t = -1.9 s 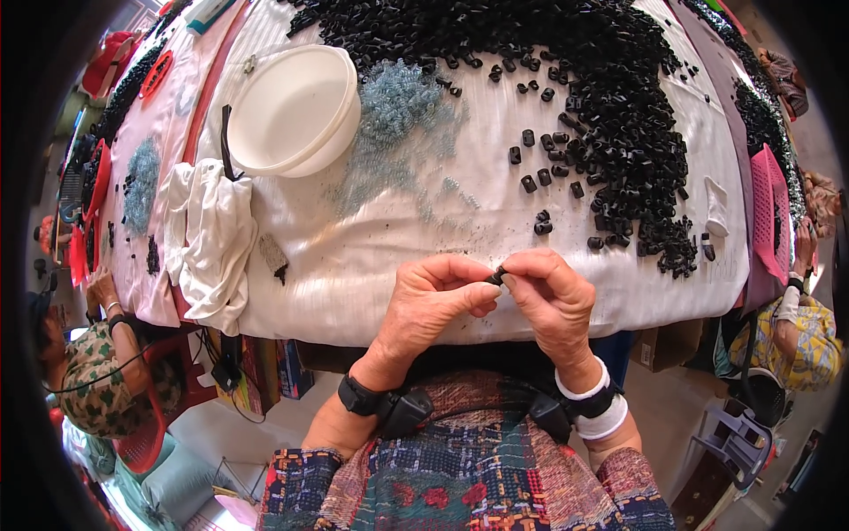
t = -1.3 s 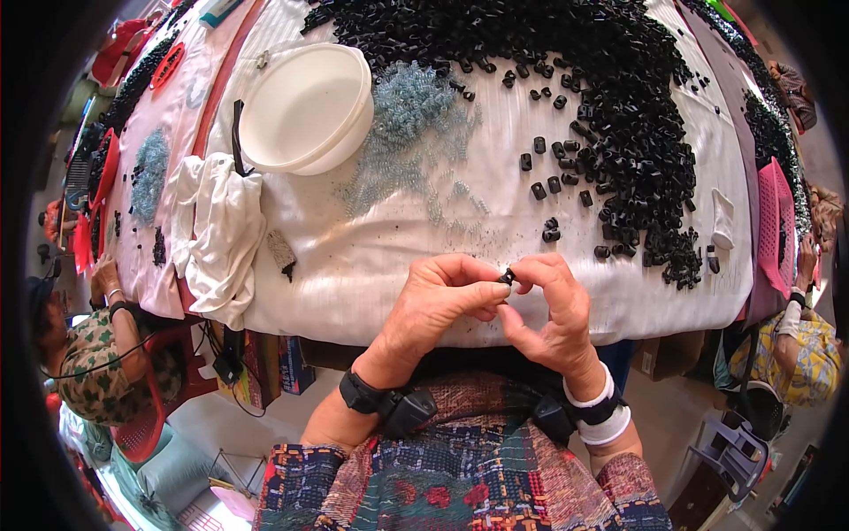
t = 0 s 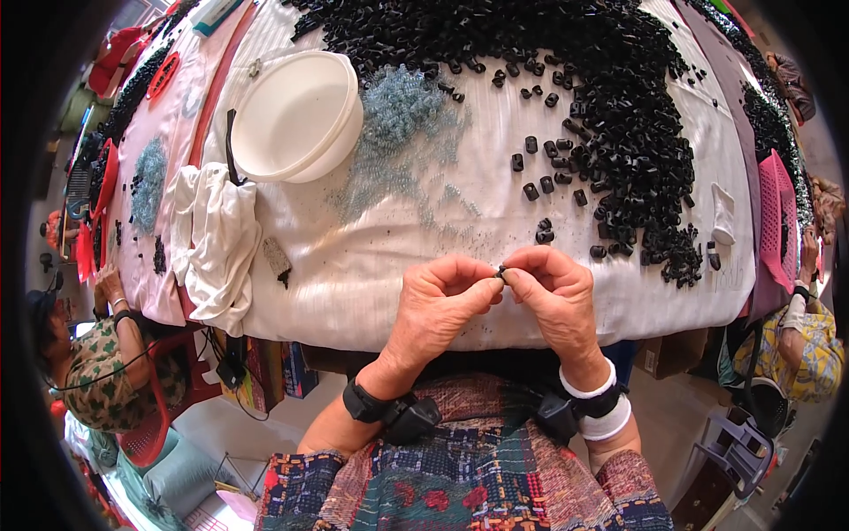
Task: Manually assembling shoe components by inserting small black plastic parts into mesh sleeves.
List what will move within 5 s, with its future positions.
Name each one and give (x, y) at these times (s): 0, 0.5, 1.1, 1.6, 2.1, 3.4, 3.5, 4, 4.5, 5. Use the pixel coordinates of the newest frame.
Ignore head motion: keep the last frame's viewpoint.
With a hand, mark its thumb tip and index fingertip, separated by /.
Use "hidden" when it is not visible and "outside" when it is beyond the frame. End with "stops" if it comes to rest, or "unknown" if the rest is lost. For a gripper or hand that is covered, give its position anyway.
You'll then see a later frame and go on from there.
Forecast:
right hand: (511, 275)/(507, 265) (508, 278)/(507, 266) (509, 275)/(509, 263) (500, 280)/(503, 262) (490, 290)/(502, 259) (476, 292)/(505, 278) (478, 292)/(507, 279) (480, 292)/(505, 282) (478, 294)/(511, 286) (482, 293)/(513, 289)

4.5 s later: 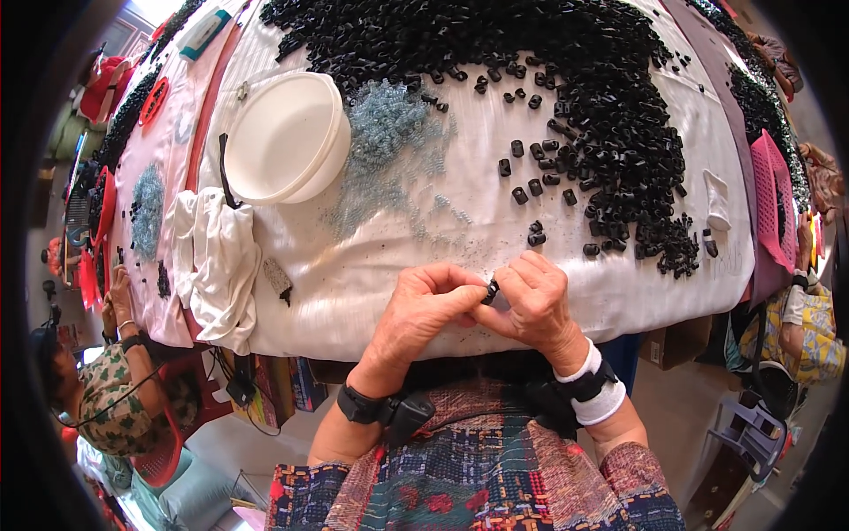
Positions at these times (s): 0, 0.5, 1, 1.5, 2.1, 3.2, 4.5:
small black plastic cap: (490, 292) (491, 287) (499, 284) (500, 273) (496, 263) (505, 251) (505, 251)
grey mesh finger sleeve with black rim: (277, 279) (277, 279) (277, 279) (283, 275) (290, 270) (473, 257) (481, 270)
left hand: (480, 287)/(482, 288) (485, 289)/(485, 290) (494, 286)/(496, 284) (326, 246)/(307, 239) (289, 265)/(280, 266) (466, 269)/(457, 260) (472, 271)/(475, 276)
right hand: (475, 300)/(507, 290) (479, 298)/(508, 293) (479, 301)/(511, 291) (484, 276)/(514, 270) (483, 269)/(506, 255) (484, 282)/(485, 269) (495, 294)/(494, 276)

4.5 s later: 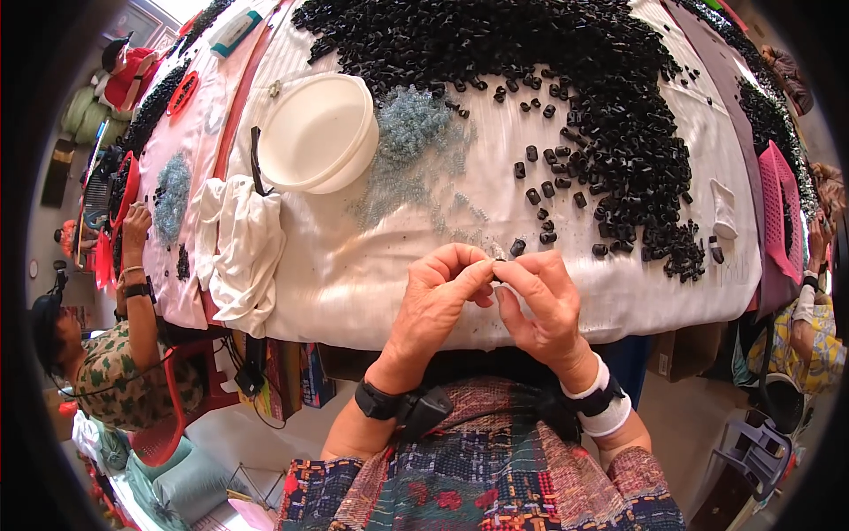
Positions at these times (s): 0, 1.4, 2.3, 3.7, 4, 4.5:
grey mesh finger sleeve with black rim: (496, 260) (494, 289) (518, 291) (509, 284) (523, 280) (515, 239)
left hand: (487, 263)/(490, 269) (497, 277)/(503, 268) (507, 272)/(505, 272) (512, 264)/(511, 272) (513, 266)/(515, 268) (520, 265)/(517, 253)
right hand: (508, 287)/(508, 267) (519, 287)/(516, 272) (519, 299)/(514, 261) (576, 336)/(522, 271) (551, 276)/(539, 260) (521, 308)/(526, 251)

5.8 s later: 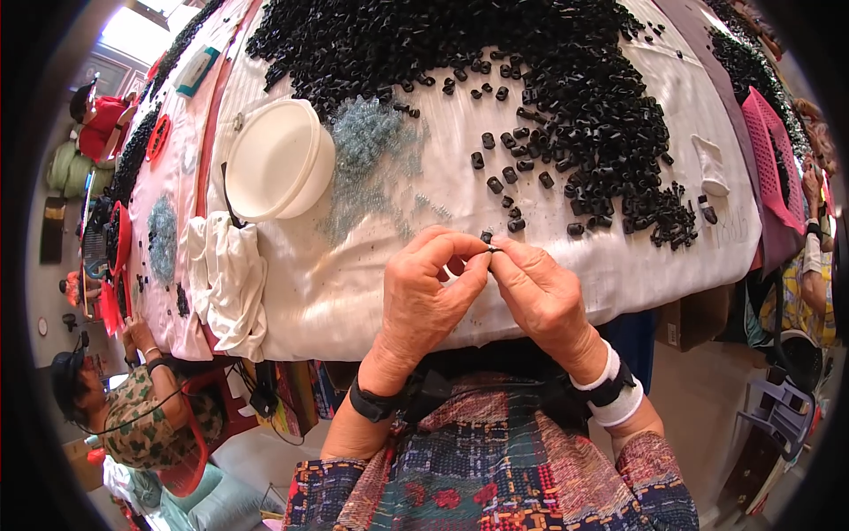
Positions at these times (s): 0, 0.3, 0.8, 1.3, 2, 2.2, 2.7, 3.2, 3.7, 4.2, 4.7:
grey mesh finger sleeve with black rim: (490, 250) (490, 253) (502, 227) (495, 224) (492, 232) (490, 229) (504, 225) (503, 260) (494, 320) (495, 333) (483, 332)
left hand: (480, 260)/(478, 249) (481, 256)/(478, 253) (494, 253)/(489, 244) (490, 255)/(489, 245) (486, 251)/(481, 243) (488, 252)/(485, 243) (483, 253)/(481, 246) (486, 256)/(505, 264) (500, 295)/(516, 300) (497, 308)/(504, 313) (497, 315)/(499, 309)
right hand: (506, 276)/(500, 253) (509, 286)/(501, 259) (498, 298)/(498, 244) (489, 326)/(495, 240) (520, 276)/(503, 239) (516, 274)/(505, 242) (508, 295)/(502, 238) (540, 330)/(502, 266) (547, 374)/(497, 328) (540, 366)/(496, 347) (529, 386)/(485, 356)

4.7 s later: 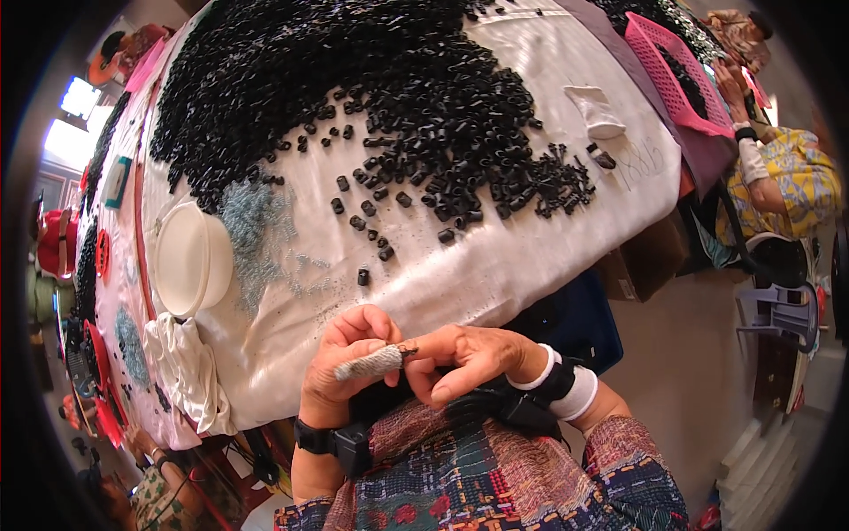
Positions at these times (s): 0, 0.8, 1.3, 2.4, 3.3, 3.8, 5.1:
grey mesh finger sleeve with black rim: (371, 362) (372, 266) (374, 259) (346, 275) (369, 273) (368, 273) (372, 338)
left hand: (375, 345)/(383, 337) (374, 293)/(367, 284) (376, 286)/(371, 278) (356, 298)/(353, 300) (367, 304)/(362, 302) (354, 289)/(368, 282) (377, 334)/(394, 332)
right hand: (433, 401)/(385, 382) (398, 371)/(374, 276) (377, 359)/(380, 277) (371, 330)/(357, 281) (405, 309)/(391, 286) (391, 346)/(364, 283) (442, 400)/(368, 367)

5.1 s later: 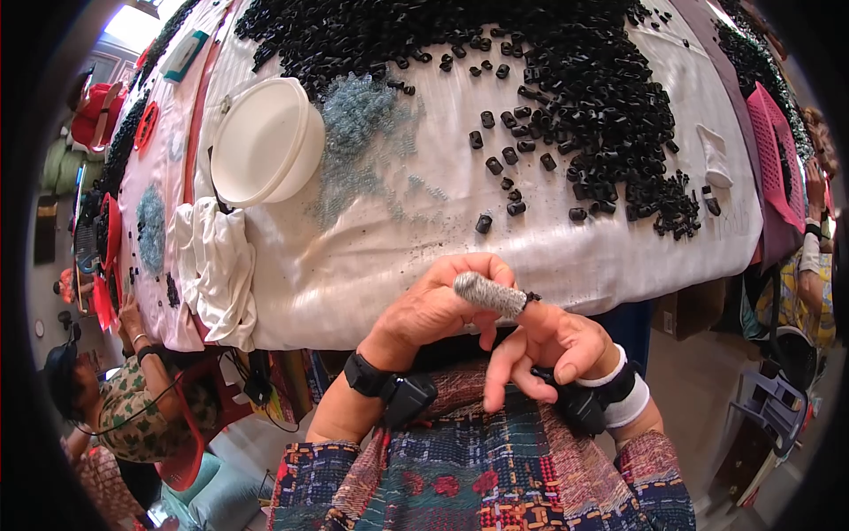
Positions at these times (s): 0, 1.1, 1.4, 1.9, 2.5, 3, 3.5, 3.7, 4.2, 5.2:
small black plastic cap: (484, 223) (484, 223) (484, 223) (482, 221) (477, 247) (486, 255) (478, 251) (472, 249) stops
grey mesh finger sleeve with black rim: (491, 295) (494, 270) (555, 200) (502, 191) (533, 235) (535, 222) (585, 194) (570, 177) (536, 163) (529, 204)
left hand: (498, 293)/(507, 294) (525, 282)/(540, 276) (423, 220)/(434, 215) (456, 236)/(460, 232) (482, 256)/(489, 244) (486, 264)/(488, 247) (480, 262)/(481, 246) stops
right hand: (559, 382)/(471, 324) (508, 339)/(482, 275) (528, 248)/(528, 230) (494, 236)/(497, 211) (495, 269)/(494, 233) (509, 256)/(512, 227) (551, 225)/(554, 200) (554, 205)/(556, 192) (532, 195)/(535, 191) (499, 241)/(508, 194)

